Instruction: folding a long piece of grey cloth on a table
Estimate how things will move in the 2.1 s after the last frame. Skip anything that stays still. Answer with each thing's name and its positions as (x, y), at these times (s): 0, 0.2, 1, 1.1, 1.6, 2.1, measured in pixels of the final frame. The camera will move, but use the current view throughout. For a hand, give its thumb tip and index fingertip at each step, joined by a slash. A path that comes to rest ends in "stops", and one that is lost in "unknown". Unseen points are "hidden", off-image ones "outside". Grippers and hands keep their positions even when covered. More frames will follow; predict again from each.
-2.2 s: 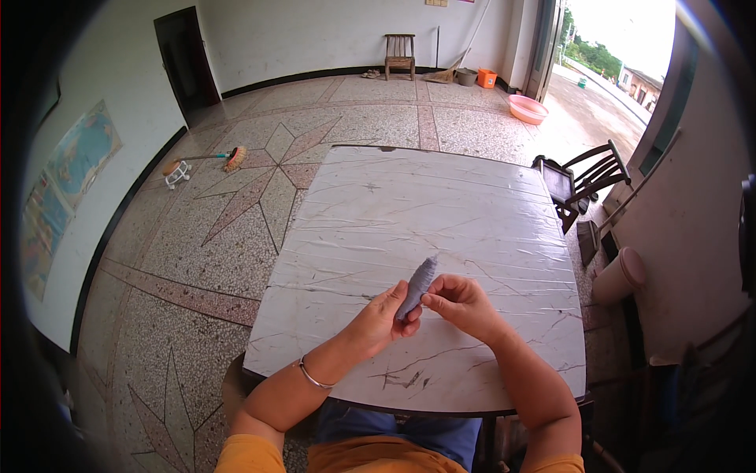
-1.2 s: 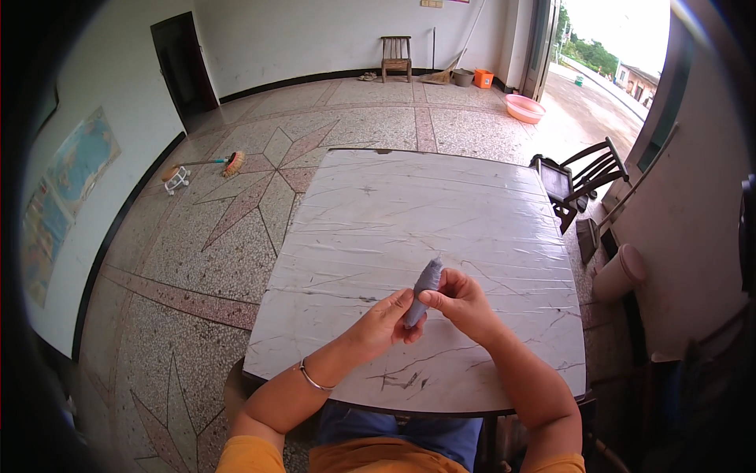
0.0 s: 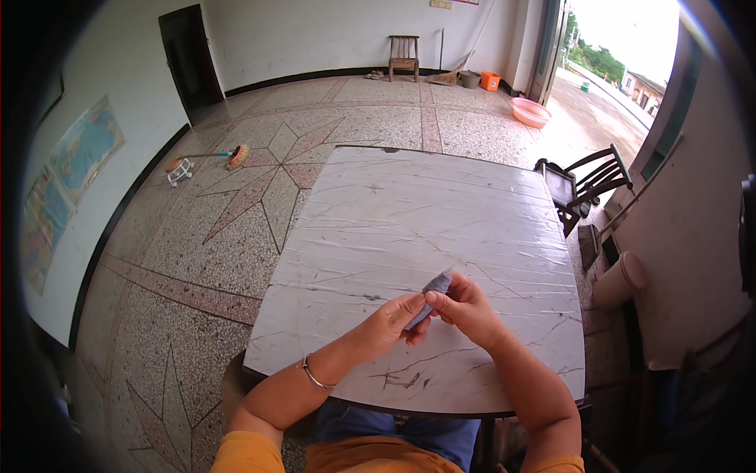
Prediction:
left hand: (420, 291)/(430, 317) (422, 296)/(427, 316) (421, 298)/(427, 305) (424, 301)/(430, 303) (422, 300)/(425, 297) (420, 298)/(426, 293)

